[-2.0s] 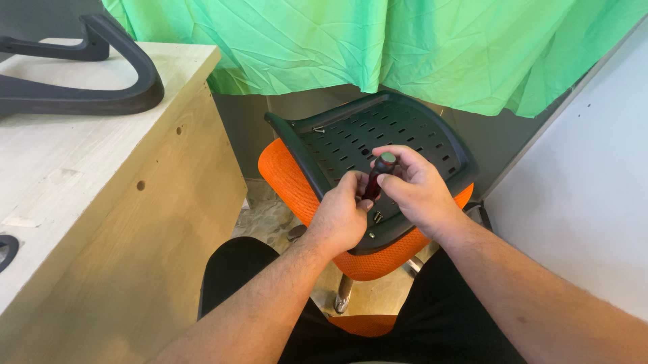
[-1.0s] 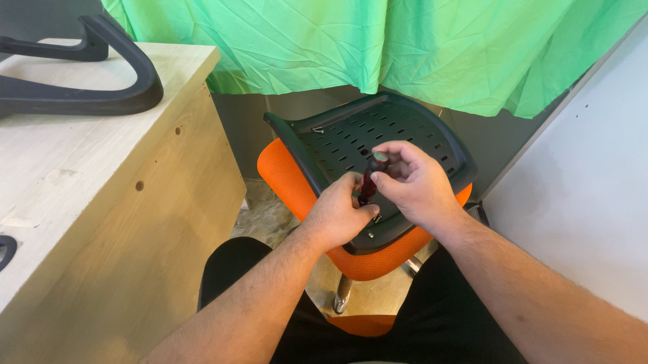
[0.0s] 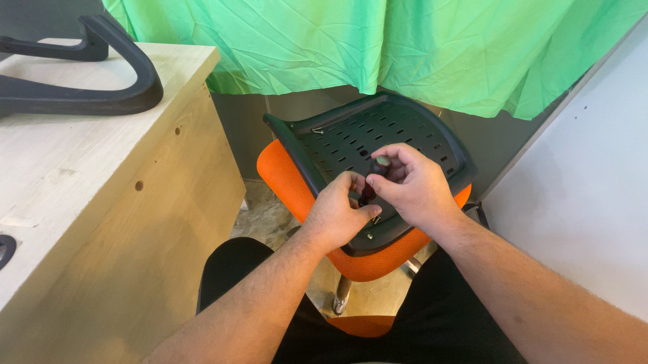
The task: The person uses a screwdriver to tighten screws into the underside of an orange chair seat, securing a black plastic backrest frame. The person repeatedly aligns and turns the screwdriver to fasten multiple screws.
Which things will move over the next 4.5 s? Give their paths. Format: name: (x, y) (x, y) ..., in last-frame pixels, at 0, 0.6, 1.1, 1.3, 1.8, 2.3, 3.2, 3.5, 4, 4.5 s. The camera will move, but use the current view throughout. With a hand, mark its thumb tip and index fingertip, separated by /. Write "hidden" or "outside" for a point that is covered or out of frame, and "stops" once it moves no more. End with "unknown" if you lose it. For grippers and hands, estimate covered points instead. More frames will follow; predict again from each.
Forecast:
red and black screwdriver: (373, 182) (371, 181) (371, 181) (372, 182) (382, 185) (382, 187) (394, 193) (400, 198) stops
left hand: (374, 211)/(365, 191) (375, 213)/(362, 195) (375, 215)/(361, 197) (373, 210)/(362, 190) (374, 221)/(361, 212) (366, 219)/(360, 221) (363, 216)/(364, 215) (362, 179)/(378, 191) (352, 172)/(376, 183) (357, 176)/(380, 186)
right hand: (371, 181)/(376, 159) (372, 179)/(384, 160) (369, 180)/(373, 159) (364, 182)/(375, 164) (370, 188)/(378, 176) (375, 196)/(379, 181) (387, 192)/(395, 183) (394, 199)/(402, 190) stops

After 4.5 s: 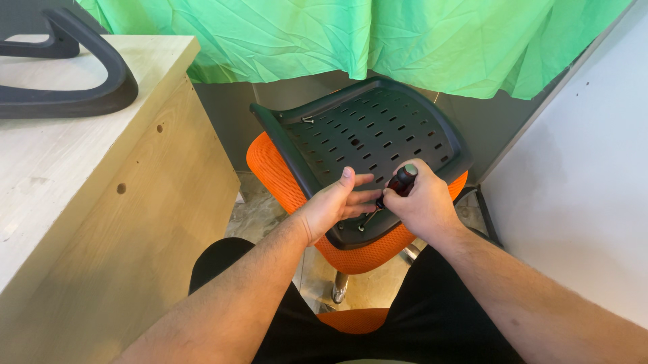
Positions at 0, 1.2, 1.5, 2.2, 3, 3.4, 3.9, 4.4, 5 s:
red and black screwdriver: (395, 187) (393, 186) (392, 188) (382, 185) (379, 188) (378, 183) stops
left hand: (346, 165)/(372, 175) (348, 166)/(377, 185) (347, 167)/(373, 186) (371, 193)/(377, 176) (386, 206)/(377, 189) (381, 200)/(379, 184) (386, 203)/(372, 192) (380, 200)/(375, 190) (378, 199)/(373, 187)
right hand: (386, 192)/(396, 181) (392, 194)/(397, 159) (392, 178)/(386, 153) (393, 182)/(385, 154) (381, 186)/(376, 161) (388, 174)/(380, 151) (384, 180)/(376, 164) (376, 187)/(372, 159) (374, 189)/(371, 164)

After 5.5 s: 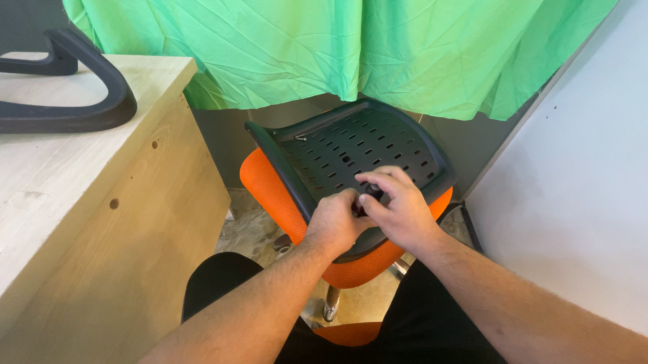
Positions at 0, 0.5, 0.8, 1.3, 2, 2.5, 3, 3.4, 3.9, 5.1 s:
left hand: (375, 221)/(359, 213) (370, 212)/(365, 198) (368, 211)/(364, 195) (370, 211)/(364, 194) (368, 213)/(360, 200) (363, 200)/(366, 192) (363, 202)/(368, 190) (365, 205)/(369, 192) (367, 205)/(371, 190) (371, 202)/(374, 188)
right hand: (365, 199)/(360, 179) (373, 190)/(366, 166) (371, 185)/(360, 173) (373, 184)/(366, 168) (368, 185)/(361, 173) (374, 181)/(361, 172) (373, 180)/(365, 167) (375, 181)/(360, 174) stops

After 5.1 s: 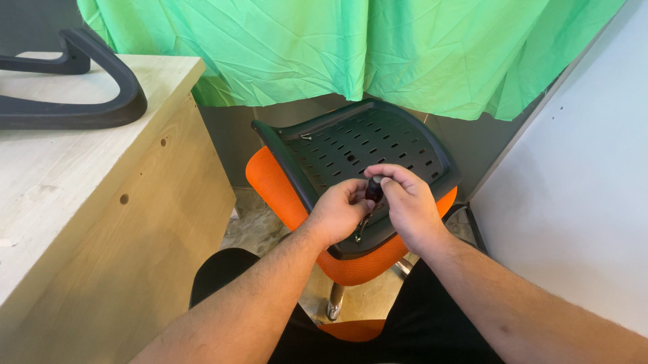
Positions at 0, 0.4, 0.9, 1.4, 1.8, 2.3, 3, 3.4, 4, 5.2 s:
left hand: (377, 202)/(380, 188) (372, 212)/(372, 193) (376, 207)/(374, 190) (378, 207)/(381, 193) (376, 215)/(366, 201) (377, 213)/(373, 200) (376, 214)/(368, 202) (373, 211)/(370, 198) (375, 210)/(372, 200) (374, 208)/(370, 194)
right hand: (384, 179)/(368, 172) (376, 182)/(367, 175) (379, 182)/(368, 172) (382, 178)/(371, 166) (372, 183)/(363, 174) (380, 181)/(370, 167) (371, 184)/(363, 172) (375, 180)/(367, 165) (376, 180)/(368, 167) (382, 178)/(370, 168)

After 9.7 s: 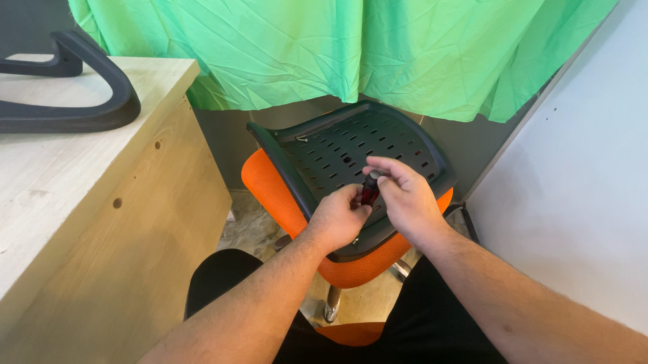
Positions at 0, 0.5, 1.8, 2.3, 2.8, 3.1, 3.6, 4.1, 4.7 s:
left hand: (371, 210)/(368, 195) (373, 213)/(363, 202) (369, 210)/(366, 194) (374, 216)/(365, 199) (374, 216)/(360, 207) (374, 215)/(364, 202) (374, 209)/(371, 195) (376, 213)/(366, 195) (374, 204)/(375, 186)

